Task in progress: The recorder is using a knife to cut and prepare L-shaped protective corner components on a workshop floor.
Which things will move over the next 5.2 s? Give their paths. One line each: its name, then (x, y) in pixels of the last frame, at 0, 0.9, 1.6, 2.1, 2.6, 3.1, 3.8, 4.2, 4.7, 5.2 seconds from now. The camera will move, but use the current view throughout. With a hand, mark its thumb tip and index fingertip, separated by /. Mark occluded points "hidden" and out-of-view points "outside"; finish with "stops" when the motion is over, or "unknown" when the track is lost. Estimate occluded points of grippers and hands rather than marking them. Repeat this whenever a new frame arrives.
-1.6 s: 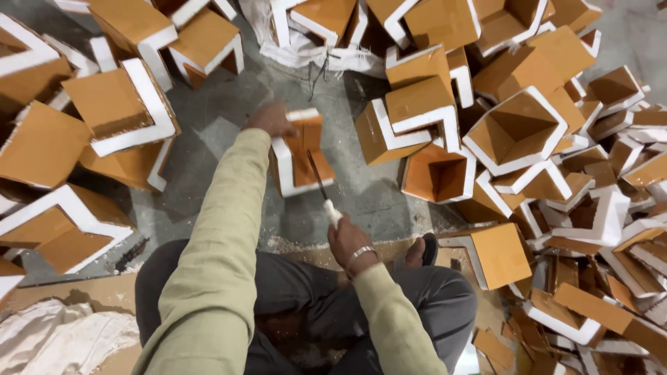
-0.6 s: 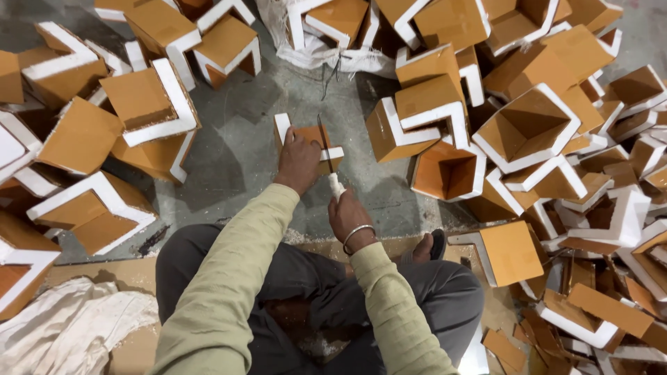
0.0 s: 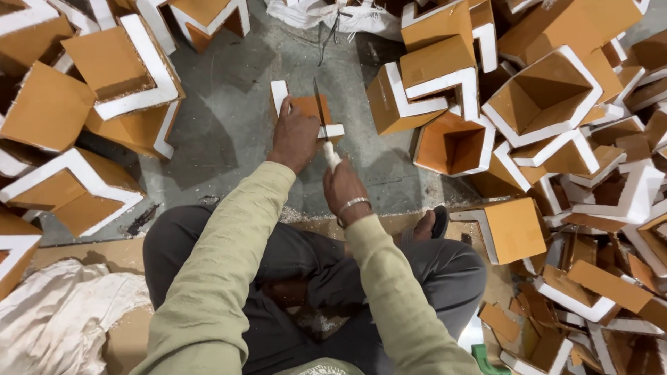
knife with white wrapped handle: (327, 142) (335, 169) (331, 165) (332, 171) (339, 159) (345, 169) (346, 185) (339, 166) (336, 163) (335, 194)
foam corner protector with dark orange interior: (305, 117) (308, 114) (309, 112) (310, 112) (321, 136) (323, 133) (318, 121) (317, 112) (325, 117) (283, 128)
left hand: (315, 132)/(312, 128) (311, 126)/(310, 123) (315, 131)/(312, 126) (312, 133)/(312, 127) (324, 155)/(318, 130) (368, 131)/(338, 113) (361, 107)/(328, 94) (347, 91)/(315, 89) (357, 93)/(327, 84) (327, 128)/(297, 103)
right hand: (330, 168)/(340, 169) (338, 197)/(348, 188) (333, 190)/(342, 189) (333, 196)/(345, 192) (341, 182)/(352, 183) (345, 195)/(354, 196) (348, 210)/(359, 210) (344, 190)/(354, 192) (337, 184)/(346, 179) (350, 220)/(343, 196)

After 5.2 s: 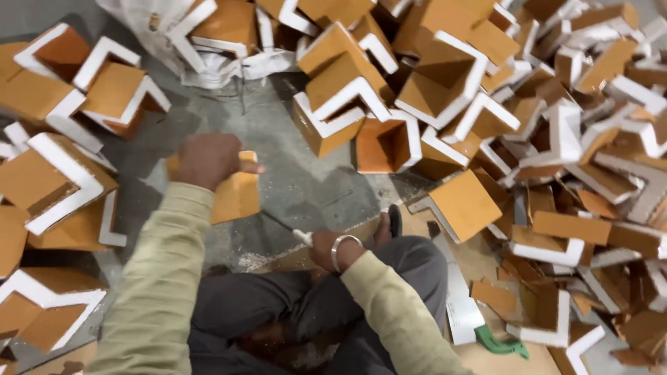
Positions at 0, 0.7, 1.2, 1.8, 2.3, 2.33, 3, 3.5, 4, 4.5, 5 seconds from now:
knife with white wrapped handle: (294, 231) (284, 240) (278, 239) (254, 230) (286, 224) (292, 216) (303, 186) (279, 189) (278, 192) (276, 190) (277, 186)
foam corner protector with dark orange interior: (222, 187) (261, 158) outside hidden hidden hidden hidden hidden hidden hidden hidden
tan and white foam corner protector: (349, 92) (349, 92) (349, 92) (349, 92) (305, 95) (293, 104) (242, 177) (251, 182) (254, 182) stops
left hand: (262, 175)/(230, 161) (302, 143)/(269, 129) outside (339, 133)/(342, 121) (279, 105)/(284, 79) (267, 111)/(272, 84) (242, 184)/(228, 173) (238, 169)/(242, 156) (243, 169)/(243, 154) (245, 167)/(243, 159) (246, 167)/(243, 160)
right hand: (313, 252)/(303, 230) (304, 256)/(310, 246) (300, 257)/(308, 248) (297, 260)/(303, 259) (301, 241)/(309, 233) (305, 237)/(313, 230) (308, 215)/(322, 209) (285, 214)/(299, 208) stops

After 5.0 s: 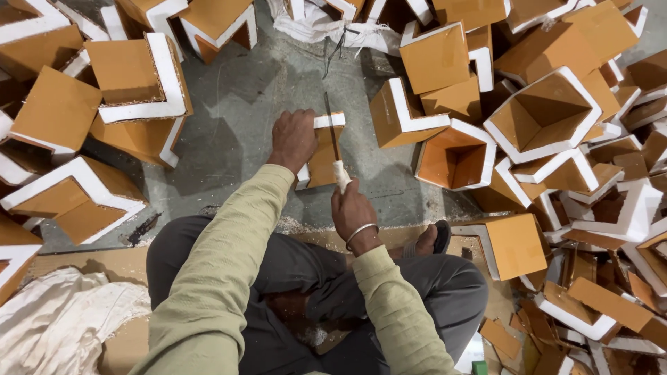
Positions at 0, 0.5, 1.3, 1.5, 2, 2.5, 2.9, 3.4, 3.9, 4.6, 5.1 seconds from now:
knife with white wrapped handle: (338, 161) (337, 165) (332, 143) (339, 170) (340, 174) (341, 176) (340, 167) (340, 172) (338, 179) (339, 183) (330, 167)
tan and white foam corner protector: (320, 151) (321, 150) (322, 152) (320, 152) (324, 152) (328, 155) (331, 153) (330, 154) (328, 154) (329, 152) (319, 132)
left hand: (311, 133)/(310, 126) (311, 134)/(310, 125) (312, 131)/(313, 125) (313, 130)/(314, 124) (314, 135)/(315, 125) (318, 134)/(318, 125) (318, 133)/(319, 124) (317, 135)/(320, 125) (318, 137)/(320, 127) (320, 137)/(322, 123) (308, 114)/(310, 105)
right hand: (336, 190)/(350, 187) (336, 192)/(349, 191) (336, 171)/(345, 175) (340, 198)/(353, 198) (341, 203)/(353, 201) (343, 203)/(353, 199) (343, 193)/(350, 193) (342, 198)/(350, 195) (340, 202)/(351, 198) (339, 206)/(353, 201) (330, 190)/(342, 185)

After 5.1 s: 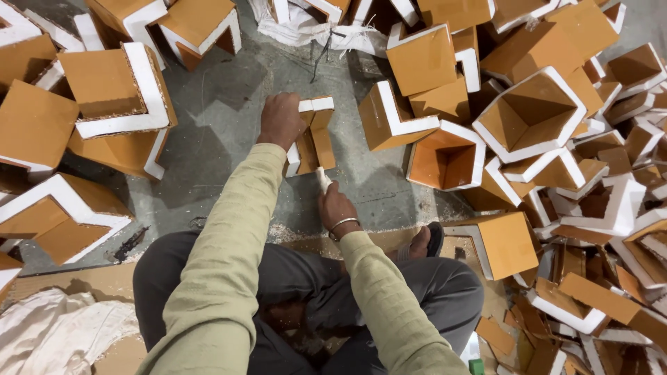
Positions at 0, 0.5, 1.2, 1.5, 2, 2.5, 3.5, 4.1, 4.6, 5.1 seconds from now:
knife with white wrapped handle: (320, 169) (322, 173) (329, 185) (339, 208) (345, 200) (337, 176) (333, 173) (332, 174) (321, 168) (335, 179)
tan and white foam corner protector: (310, 136) (307, 127) (312, 121) (308, 140) (320, 146) (320, 146) (320, 146) (320, 146) (320, 146) (303, 127)
left hand: (296, 116)/(297, 106) (293, 111)/(296, 102) (298, 105)/(294, 92) (294, 118)/(288, 105) (312, 43)/(305, 44) (291, 28)/(291, 23) (203, 152)/(200, 142) (219, 117)/(210, 95) (230, 88)/(216, 54) (307, 151)/(306, 126)
right hand: (321, 193)/(333, 187) (323, 197)/(334, 193) (333, 207)/(344, 203) (343, 235)/(355, 235) (347, 230)/(361, 230) (338, 203)/(352, 201) (337, 202)/(350, 199) (336, 201)/(349, 201) (337, 205)/(349, 197) (336, 207)/(349, 203)

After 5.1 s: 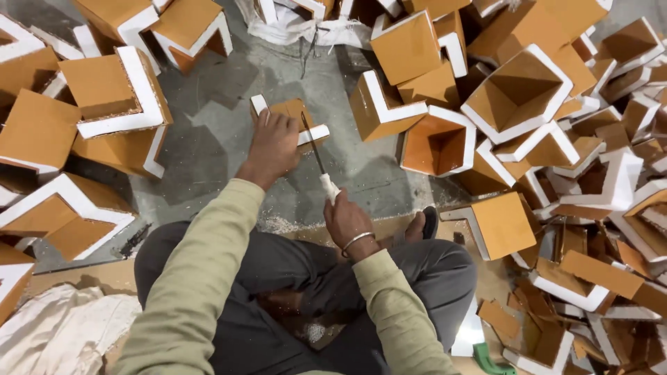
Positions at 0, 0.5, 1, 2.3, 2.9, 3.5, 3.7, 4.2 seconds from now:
knife with white wrapped handle: (324, 175) (320, 174) (308, 140) (310, 155) (307, 150) (323, 169) (328, 188) (322, 176)
tan and white foam corner protector: (289, 125) (289, 125) (287, 123) (291, 123) (291, 121) (307, 149) (303, 148) (301, 137)
left hand: (296, 149)/(293, 125) (291, 139)/(292, 135) (293, 136)/(292, 133) (298, 141)/(297, 132) (299, 142)/(298, 130) (343, 155)/(321, 122) (339, 151)/(316, 115) (337, 140)/(310, 115)
right hand: (326, 201)/(340, 198) (321, 201)/(335, 195) (312, 165)/(323, 165) (313, 180)/(323, 179) (312, 172)/(320, 169) (326, 193)/(337, 192) (333, 216)/(344, 214) (325, 204)/(334, 207)

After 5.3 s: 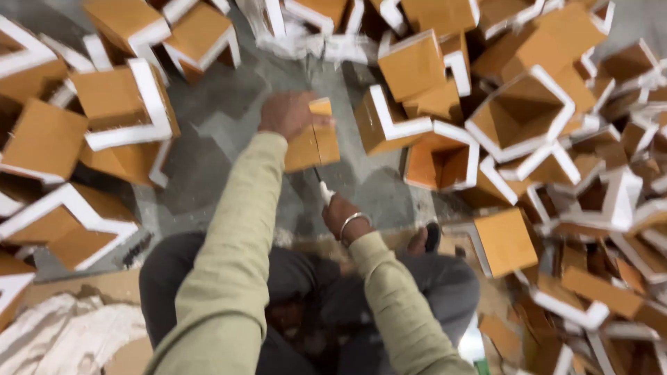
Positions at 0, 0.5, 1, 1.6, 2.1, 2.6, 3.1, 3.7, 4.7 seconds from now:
knife with white wrapped handle: (322, 183) (312, 226) (308, 226) (304, 227) (303, 223) (281, 210) (302, 228) (377, 160) (329, 169)
tan and white foam corner protector: (306, 134) (258, 155) (463, 156) (23, 33) outside stops
tan and white foam corner protector: (388, 122) (388, 122) (388, 122) (388, 122) (388, 122) (390, 119) (340, 131) (293, 157) (302, 160)
left hand: (333, 125)/(315, 102) (292, 139)/(268, 118) (517, 160)/(500, 119) (26, 2)/(3, 14) (336, 133)/(330, 117) (379, 142)/(378, 110) (304, 140)/(321, 125) (278, 143)/(263, 124) (293, 147)/(285, 114)
right hand: (327, 212)/(336, 208) (330, 258)/(333, 245) (326, 258)/(325, 251) (320, 249)/(329, 241) (319, 242)/(326, 237) (321, 258)/(317, 247) (320, 251)/(324, 242) (362, 192)/(366, 198) (329, 196)/(343, 197)

